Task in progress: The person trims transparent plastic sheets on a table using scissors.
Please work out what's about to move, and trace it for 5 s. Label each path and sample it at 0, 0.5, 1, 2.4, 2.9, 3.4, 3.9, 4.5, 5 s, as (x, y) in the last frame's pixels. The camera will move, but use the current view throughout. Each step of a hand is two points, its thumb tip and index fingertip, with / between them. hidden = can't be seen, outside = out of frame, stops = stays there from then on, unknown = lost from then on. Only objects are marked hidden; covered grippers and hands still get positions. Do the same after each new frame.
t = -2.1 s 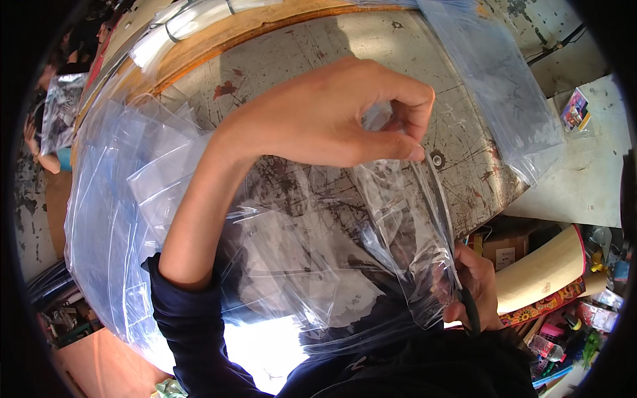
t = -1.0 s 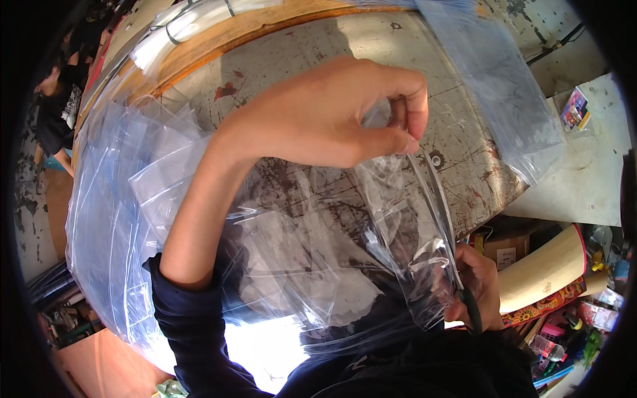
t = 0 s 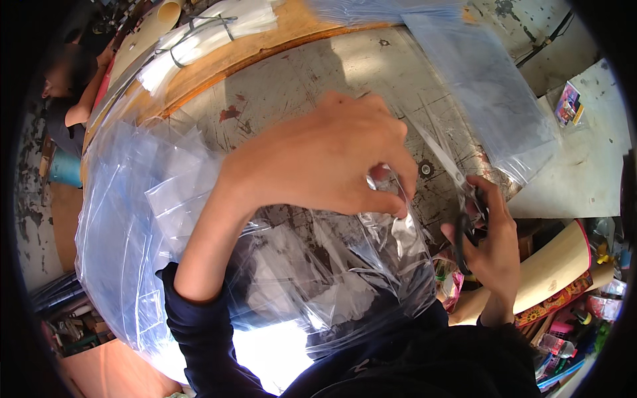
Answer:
black-handled metal scissors: (461, 184) (437, 158) (410, 123) (410, 123) (437, 163) (432, 159) (435, 159) (461, 263) (452, 265)
transparent plastic sheet: (318, 239) (318, 235) (308, 219) (304, 223) (308, 226) (310, 225) (304, 233) (314, 248) (315, 250)
left hand: (385, 205)/(397, 191) (386, 199)/(395, 191) (400, 187)/(404, 170) (408, 276)/(427, 216) (401, 249)/(415, 195) (388, 241)/(412, 219) (392, 221)/(404, 209) (428, 218)/(425, 202) (423, 204)/(424, 180)
right hand: (447, 227)/(473, 185) (450, 199)/(464, 177) (431, 219)/(432, 209) (474, 143)/(483, 140) (450, 214)/(460, 183) (449, 208)/(459, 178) (460, 195)/(467, 165) (443, 312)/(452, 270) (444, 316)/(453, 281)

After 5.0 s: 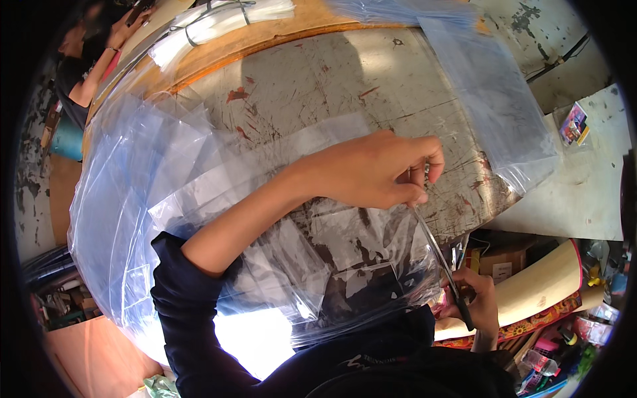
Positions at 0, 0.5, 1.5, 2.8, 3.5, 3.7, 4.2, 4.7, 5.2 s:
transparent plastic sheet: (311, 237) (309, 236) (317, 234) (323, 232) (326, 236) (327, 234) (321, 240) stops
left hand: (422, 201)/(425, 178) (421, 196)/(427, 183) (417, 187)/(404, 180) (408, 166)/(394, 160) (406, 159)/(391, 153) (405, 156)/(392, 147) (413, 212)/(411, 182) (411, 214)/(408, 195) (404, 208)/(398, 189)
right hand: (433, 319)/(445, 284) (431, 321)/(441, 287) (442, 320)/(445, 279) (435, 327)/(440, 262) (450, 332)/(437, 266) (450, 328)/(442, 265) (464, 328)/(436, 257) (444, 333)/(431, 274) (446, 331)/(433, 270)

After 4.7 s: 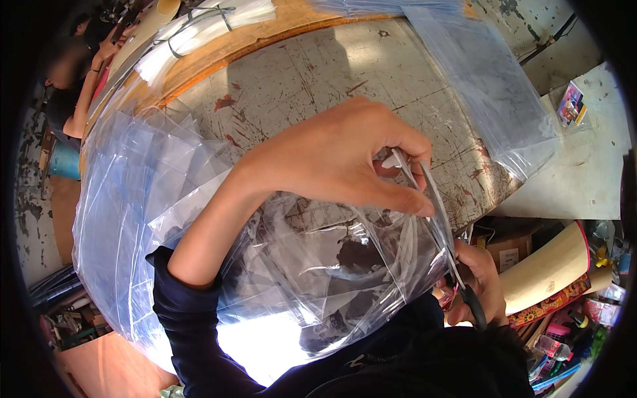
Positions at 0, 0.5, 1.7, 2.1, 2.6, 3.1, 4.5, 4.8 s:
black-handled metal scissors: (450, 256) (448, 255) (448, 251) (447, 248) (481, 195) (450, 162) (456, 163) (456, 163)
transparent plastic sheet: (317, 244) (316, 245) (315, 242) (317, 240) (308, 239) (296, 239) (308, 212) (304, 214)
left hand: (410, 211)/(406, 191) (402, 205)/(395, 185) (411, 216)/(398, 186) (413, 218)/(403, 186) (415, 202)/(425, 153) (408, 187)/(402, 180) (383, 293)/(430, 247) (385, 290)/(431, 246)
right hand: (451, 331)/(436, 269) (453, 329)/(438, 265) (447, 328)/(441, 261) (439, 329)/(438, 265) (456, 238)/(480, 201) (461, 209)/(473, 178) (403, 82)/(406, 72) (426, 61)/(444, 64)

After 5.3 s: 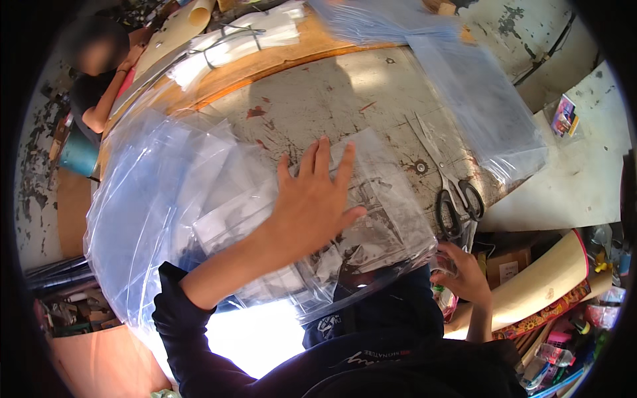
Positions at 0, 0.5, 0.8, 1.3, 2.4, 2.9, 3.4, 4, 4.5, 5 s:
transparent plastic sheet: (323, 224) (374, 202) (366, 206) (382, 205) (487, 104) (477, 101) (479, 131) stops
transparent plastic sheet: hidden hidden hidden hidden hidden (160, 227) (161, 235) (178, 220) (223, 230) (274, 215)
left hand: (362, 208)/(362, 153) (290, 291)/(260, 254) (319, 297)/(284, 278) (320, 312)/(304, 293) (221, 280)/(196, 275) (163, 239)/(149, 225) (154, 238)/(150, 231) (133, 291)/(127, 280) (346, 295)/(343, 275) (356, 323)/(352, 276)
right hand: (432, 278)/(439, 254) (484, 207)/(481, 189) (477, 200)/(477, 176) (483, 198)/(480, 171) (531, 105)/(533, 92) (487, 118)/(481, 99) (500, 151)/(501, 122) (512, 180)/(513, 158) (385, 275)/(378, 237) (397, 270)/(389, 244)

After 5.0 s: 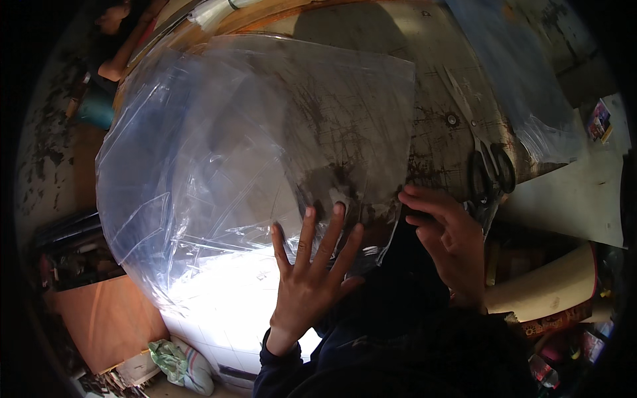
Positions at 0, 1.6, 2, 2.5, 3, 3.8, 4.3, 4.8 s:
black-handled metal scissors: (477, 132) (477, 132) (477, 132) (477, 132) (477, 132) (489, 182) (444, 238) (444, 240)
transparent plastic sheet: (289, 154) (305, 157) (310, 156) (301, 155) (302, 156) (306, 155) (316, 154) (316, 160)
right hand: (414, 231)/(410, 199) (414, 245)/(412, 236) (418, 248)/(414, 240) (409, 216)/(415, 205) (420, 200)/(409, 204) (489, 210)/(510, 174) (414, 300)/(438, 256) (420, 299)/(434, 259)

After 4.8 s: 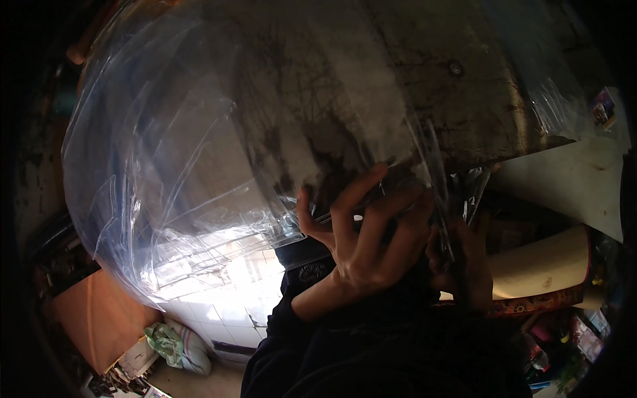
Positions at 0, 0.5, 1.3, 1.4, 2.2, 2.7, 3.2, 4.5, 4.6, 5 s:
black-handled metal scissors: (445, 214) (443, 211) (445, 206) (444, 206) (444, 200) (444, 205) (499, 100) (496, 98) (496, 98) hidden
transparent plastic sheet: (284, 114) (286, 115) (285, 117) (285, 118) (284, 118) (277, 115) (259, 106) (245, 108) (249, 99) (265, 108)
right hand: (416, 284)/(431, 235) (419, 284)/(427, 226) (435, 285)/(429, 226) (424, 288)/(427, 230) (422, 283)/(428, 222) (417, 271)/(433, 222) (503, 152)/(523, 112) (415, 229)/(406, 211) (408, 240)/(402, 216) (436, 70)/(441, 54)

